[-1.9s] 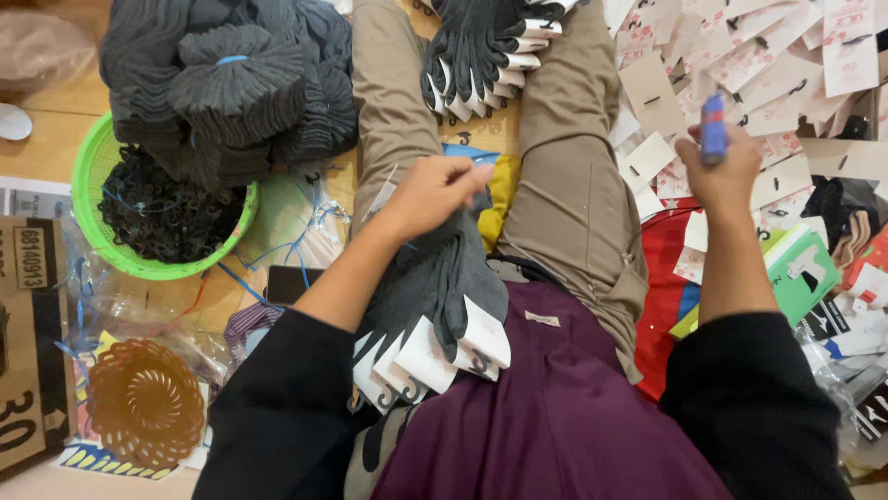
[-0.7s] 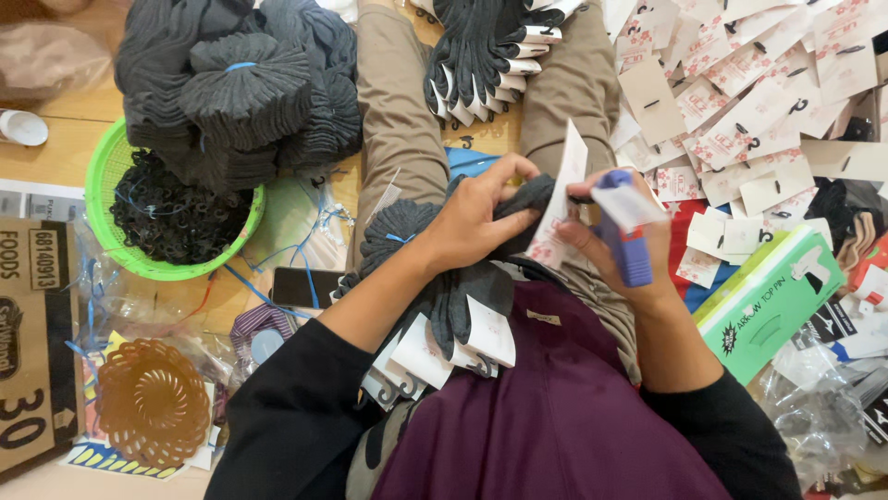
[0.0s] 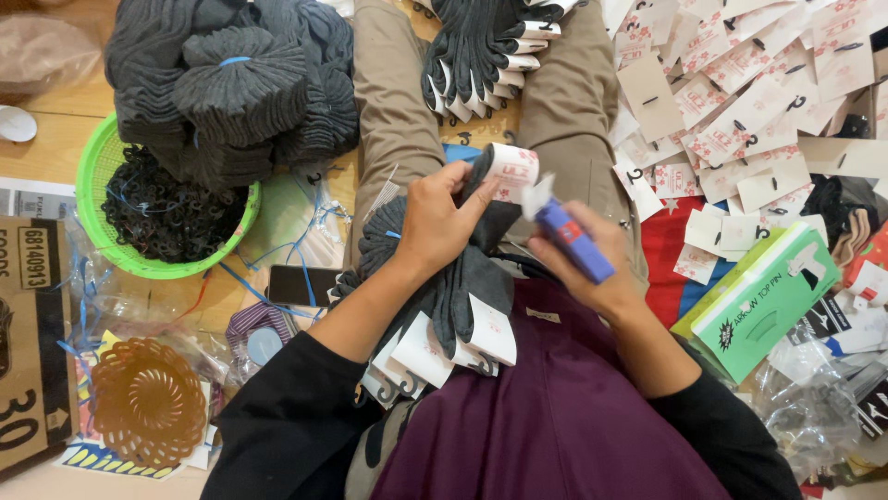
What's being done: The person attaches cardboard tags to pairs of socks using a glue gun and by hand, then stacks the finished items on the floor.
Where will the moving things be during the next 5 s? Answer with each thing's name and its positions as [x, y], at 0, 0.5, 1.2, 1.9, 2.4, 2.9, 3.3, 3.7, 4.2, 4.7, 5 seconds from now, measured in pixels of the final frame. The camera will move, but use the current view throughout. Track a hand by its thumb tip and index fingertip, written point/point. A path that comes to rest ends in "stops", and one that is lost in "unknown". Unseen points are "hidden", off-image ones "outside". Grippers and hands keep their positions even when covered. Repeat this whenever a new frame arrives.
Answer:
blue tagging gun: [572, 239] [556, 241] [559, 246] [567, 241] [564, 241] [569, 241] [577, 246] [568, 243] [567, 240] [629, 240] [700, 165]
white cardboard tag with red print: [512, 169] [534, 185] [518, 181] [510, 173] [530, 187] [538, 188] [511, 177] [537, 186] [519, 177] [547, 222] [548, 325]
left hand: [500, 183]/[490, 187] [513, 198]/[514, 184] [517, 218]/[537, 191] [491, 197]/[487, 183] [505, 206]/[510, 189] [509, 218]/[514, 209] [488, 199]/[493, 190] [511, 219]/[514, 205] [520, 221]/[541, 197] [515, 216]/[526, 159] [479, 182]/[497, 217]
right hand: [528, 239]/[545, 229] [519, 237]/[540, 249] [532, 231]/[521, 263] [536, 237]/[525, 254] [526, 237]/[520, 259] [530, 232]/[529, 266] [538, 243]/[524, 266] [516, 235]/[520, 265] [531, 236]/[529, 254] [599, 266]/[591, 259] [662, 169]/[664, 154]

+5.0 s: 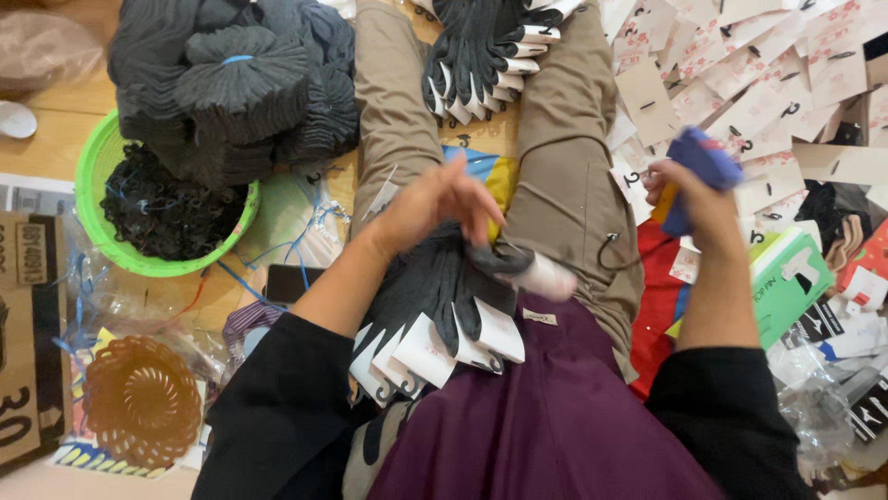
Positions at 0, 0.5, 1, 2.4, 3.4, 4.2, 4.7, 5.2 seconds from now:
blue tagging gun: [698, 169] [686, 164] [740, 243] [582, 265] [576, 247] [643, 240] stops
tied bundle of gray socks with tags: [436, 285] [445, 278] [457, 281] [459, 290] [445, 284] [459, 267] [468, 101] [444, 53]
white cardboard tag with red print: [547, 278] [547, 278] [547, 278] [547, 278] [547, 278] [578, 245] [580, 161] hidden
white cardboard tag with red print: hidden [638, 173] [648, 262] [530, 191] [539, 175] [540, 195] [570, 17] outside
left hand: [481, 181]/[498, 216] [533, 263]/[550, 235] [571, 256]/[579, 233] [508, 197]/[505, 198] [531, 222]/[552, 193] [452, 229]/[430, 198] [371, 73]/[344, 76] [274, 115]/[200, 93]
right hand: [661, 172]/[663, 158] [653, 165]/[663, 162] [652, 227]/[667, 209] [541, 259]/[558, 267] [561, 232]/[542, 266] [648, 256]/[654, 252] [636, 251]/[649, 254] [635, 250]/[649, 254]

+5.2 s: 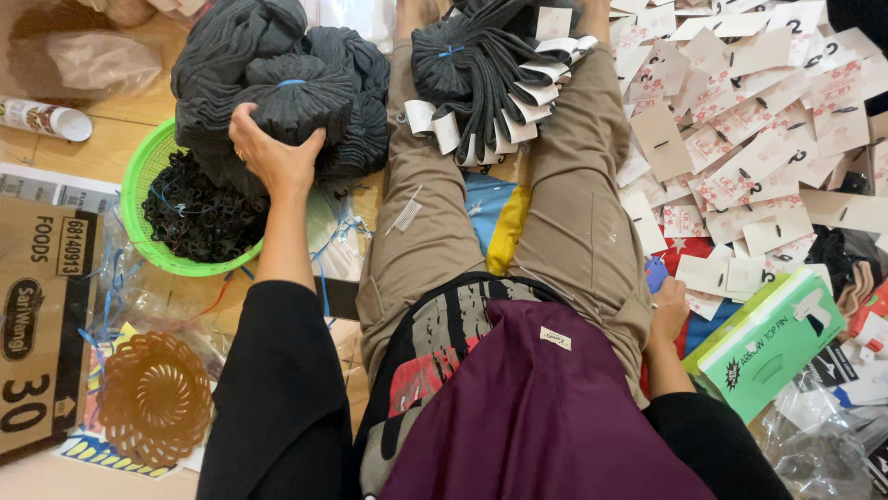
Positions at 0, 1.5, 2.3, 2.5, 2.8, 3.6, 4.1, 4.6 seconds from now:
blue tagging gun: [655, 274] [683, 214] [779, 263] [756, 257] [751, 254] [630, 231] [571, 285] [574, 286]
tied bundle of gray socks: [294, 100] [433, 310] [444, 300] [446, 307] [462, 306] [445, 312] stops
white cardboard tag with red print: hidden [639, 223] [731, 235] [692, 248] [670, 273] [553, 255] [524, 219] [531, 224]
left hand: [315, 132]/[253, 108] [482, 301]/[463, 286] [489, 263]/[512, 244] [506, 273]/[514, 258] [545, 227]/[516, 229] [533, 246]/[538, 222] [501, 221]/[499, 219] [505, 222]/[502, 225]
right hand: [646, 282]/[661, 287] [677, 227]/[690, 226] [740, 243]/[758, 238] [701, 236]/[734, 224] [679, 238]/[701, 224] [555, 251]/[575, 215] [530, 279]/[544, 285] [534, 282]/[547, 300]

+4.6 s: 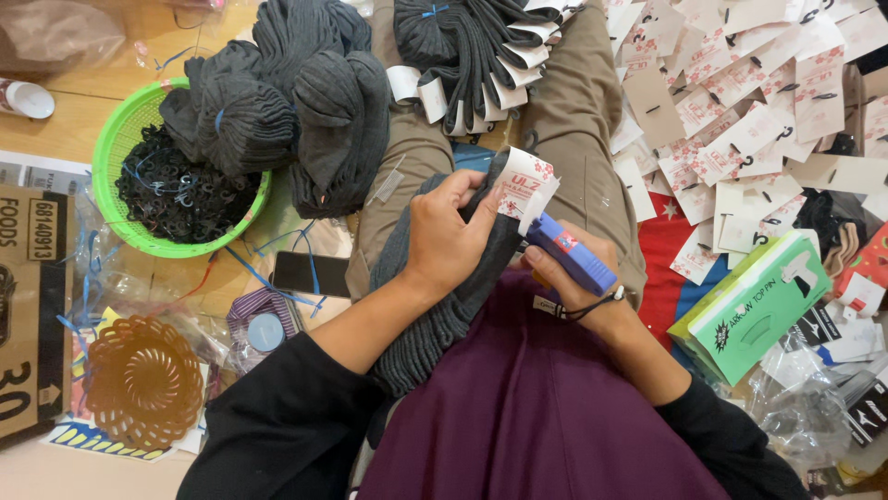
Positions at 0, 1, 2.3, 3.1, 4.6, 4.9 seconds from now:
blue tagging gun: [569, 251] [555, 245] [683, 182] [625, 227] [547, 245] [556, 243]
white cardboard tag with red print: [524, 187] [533, 189] [395, 369] stops
white cardboard tag with red print: hidden hidden [650, 173] [545, 202] [522, 189] [523, 180]
left hand: [497, 188]/[494, 191] [513, 217]/[518, 189] [440, 224]/[439, 213] [532, 222]/[535, 188] [503, 214]/[516, 177] [514, 211]/[533, 190]
right hand: [528, 248]/[542, 267] [517, 239]/[532, 261] [677, 197]/[688, 193] [558, 218]/[574, 190] [508, 235]/[525, 254] [518, 244]/[516, 255]

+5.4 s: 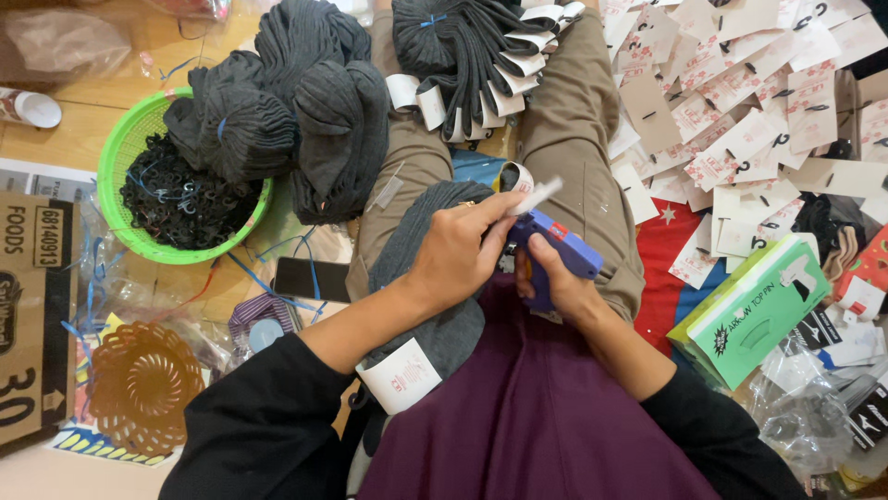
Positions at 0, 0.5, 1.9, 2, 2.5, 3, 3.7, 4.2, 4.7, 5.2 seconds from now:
blue tagging gun: [554, 247] [636, 248] [684, 200] [691, 220] [600, 224] [537, 259] [533, 251] [538, 249] [546, 250] [626, 237]
white cardboard tag with red print: [516, 181] [502, 226] [432, 346] stops
white cardboard tag with red print: hidden hidden [611, 209] [601, 244] [520, 239] [489, 201] [510, 199] [510, 185] [510, 187] [478, 188]
left hand: [510, 217]/[529, 202] [478, 223]/[494, 170] [509, 252]/[519, 203] [530, 233]/[531, 204] [501, 236]/[502, 200] [469, 200]/[461, 208] [485, 218]/[492, 201] [507, 217]/[511, 205] [512, 215]/[515, 202] [443, 186]/[458, 160]
right hand: [530, 238]/[515, 267] [606, 263]/[600, 255] [620, 197]/[630, 183] [605, 213]/[625, 197] [527, 254]/[536, 213] [499, 264]/[510, 267] [495, 247]/[514, 263] [496, 255]/[504, 266] [504, 247]/[503, 274] [601, 204]/[579, 231]

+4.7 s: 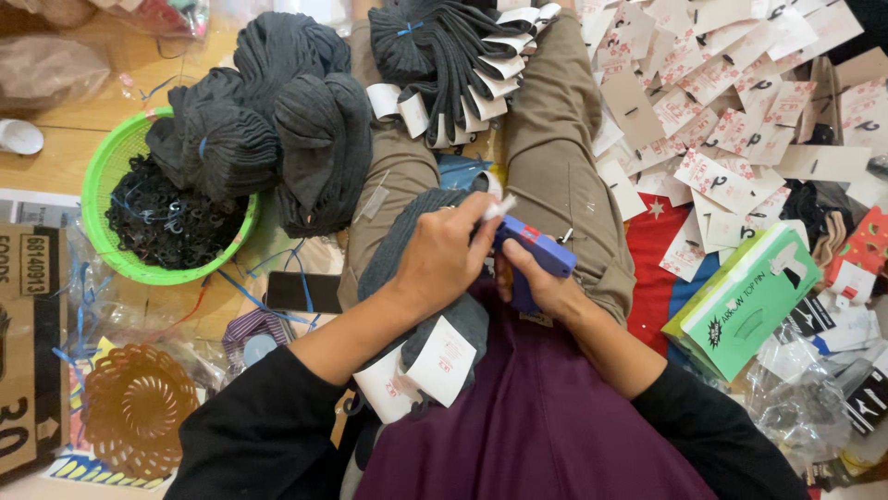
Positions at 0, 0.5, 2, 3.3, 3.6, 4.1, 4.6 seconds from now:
blue tagging gun: [534, 253] [613, 236] [699, 173] [521, 254] [520, 247] [528, 246] [586, 238]
tied bundle of gray socks: [426, 289] [412, 296] [404, 286] [417, 295] [415, 291] [416, 292] [425, 295]
white cardboard tag with red print: [493, 192] [460, 195] [435, 356] stops
white cardboard tag with red print: hidden hidden [608, 180] [474, 193] [493, 196] [485, 182] [471, 188]
left hand: [497, 219]/[499, 206] [425, 195]/[439, 167] [473, 223]/[477, 203] [453, 202]/[451, 197] [466, 220]/[473, 203] [477, 224]/[493, 196] [451, 210]/[446, 160]
right hand: [492, 251]/[493, 278] [586, 204]/[566, 232] [619, 172]/[639, 155] [485, 256]/[506, 261] [484, 243]/[506, 261] [497, 237]/[495, 269] [533, 252]/[538, 249]

